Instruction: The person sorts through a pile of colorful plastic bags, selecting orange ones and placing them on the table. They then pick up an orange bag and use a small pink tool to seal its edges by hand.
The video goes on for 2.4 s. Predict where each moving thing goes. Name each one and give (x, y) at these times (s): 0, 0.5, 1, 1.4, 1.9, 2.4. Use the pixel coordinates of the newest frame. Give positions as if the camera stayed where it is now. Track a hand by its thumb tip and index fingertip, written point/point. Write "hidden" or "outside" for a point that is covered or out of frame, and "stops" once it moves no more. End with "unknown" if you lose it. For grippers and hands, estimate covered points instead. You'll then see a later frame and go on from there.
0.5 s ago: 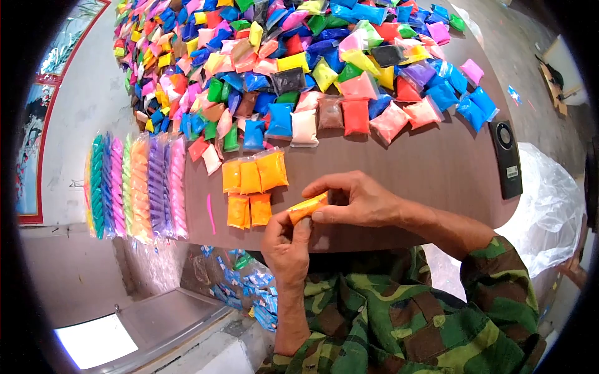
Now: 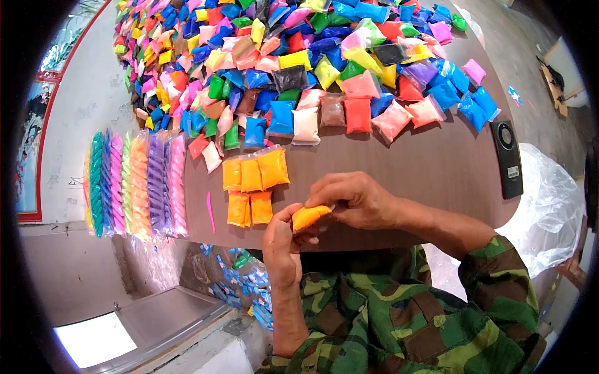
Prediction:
left hand: (287, 222)/(296, 207) (306, 223)/(288, 209) (310, 221)/(304, 212) (316, 220)/(309, 212) (310, 223)/(305, 217) (314, 225)/(309, 218)

